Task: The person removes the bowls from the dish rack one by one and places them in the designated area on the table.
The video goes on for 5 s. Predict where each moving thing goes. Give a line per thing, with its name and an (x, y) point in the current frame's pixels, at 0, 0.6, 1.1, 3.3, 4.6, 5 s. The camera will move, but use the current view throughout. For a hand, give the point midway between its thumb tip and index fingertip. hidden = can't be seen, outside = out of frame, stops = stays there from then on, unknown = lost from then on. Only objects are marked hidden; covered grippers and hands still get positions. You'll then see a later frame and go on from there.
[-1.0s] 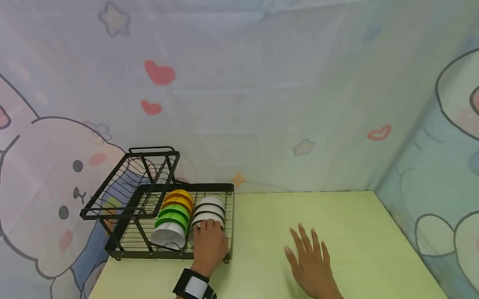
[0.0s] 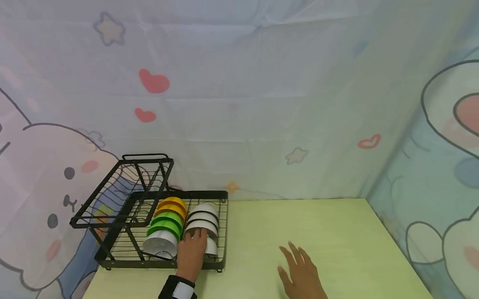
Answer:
white ceramic bowl with patterned rim: (207, 246) (202, 241) (214, 240) (250, 264) hidden (254, 240)
left hand: (210, 231) (204, 229) (214, 232) (253, 249) (240, 238) (235, 235)
right hand: (283, 249) (277, 246) (268, 246) unknown

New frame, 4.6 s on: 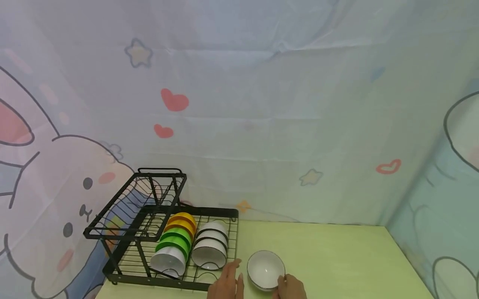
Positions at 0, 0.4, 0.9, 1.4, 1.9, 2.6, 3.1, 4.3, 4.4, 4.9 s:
left hand: (249, 259) (244, 256) (230, 240) (219, 237) (223, 240) (225, 239) (227, 241) (224, 243) stops

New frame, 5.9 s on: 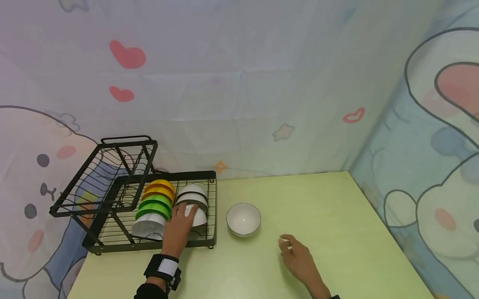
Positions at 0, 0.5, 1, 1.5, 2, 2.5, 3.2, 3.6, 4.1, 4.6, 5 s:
white ceramic bowl: (196, 216) (199, 215) (208, 213) (217, 216) (229, 223) (236, 225) (238, 226) (242, 226) (243, 226) (246, 221) (247, 219)
left hand: (200, 208) (201, 208) (210, 211) (216, 211) (228, 213) (234, 213) (235, 215) (236, 211) (236, 211) (233, 210) (229, 211)
right hand: (283, 231) (283, 231) (280, 229) (270, 227) (255, 222) (254, 219) (256, 221) (260, 220) (261, 221) (265, 221) (265, 221)

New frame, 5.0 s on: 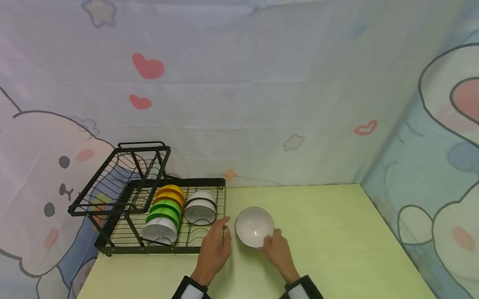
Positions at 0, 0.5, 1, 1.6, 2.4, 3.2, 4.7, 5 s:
left hand: (237, 218) (234, 218) (234, 218) (231, 219) (232, 220) (220, 212) (205, 201) (209, 201)
right hand: (273, 230) (273, 227) (273, 224) (271, 224) (273, 229) (278, 233) (285, 237) (286, 239)

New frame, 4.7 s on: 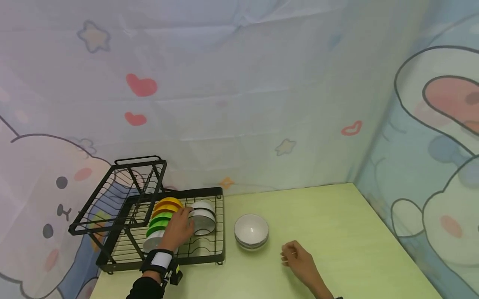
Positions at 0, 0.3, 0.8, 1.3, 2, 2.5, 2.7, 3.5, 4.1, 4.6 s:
white bowl with dark rim: (202, 222) (202, 222) (203, 221) (205, 222) (205, 221) (205, 221) (205, 221) (204, 221) (204, 215) (217, 216)
left hand: (204, 209) (208, 210) (209, 209) (212, 210) (211, 210) (211, 210) (211, 212) (209, 213) (205, 212) (215, 210)

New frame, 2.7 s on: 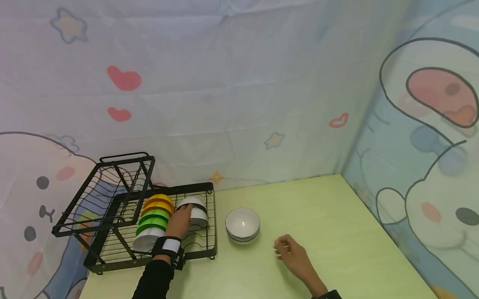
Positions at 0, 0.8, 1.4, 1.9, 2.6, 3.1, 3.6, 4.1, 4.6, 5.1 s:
white bowl with dark rim: (197, 217) (195, 217) (194, 211) (208, 211) (225, 216) (238, 220) (246, 222) (252, 225) (261, 222) (272, 217)
left hand: (202, 208) (200, 209) (196, 208) (206, 206) (223, 205) (233, 208) (240, 209) (247, 209) (251, 213) (246, 214)
right hand: (279, 236) (279, 233) (277, 235) (278, 235) (263, 223) (257, 218) (259, 219) (266, 217) (275, 217) (286, 215)

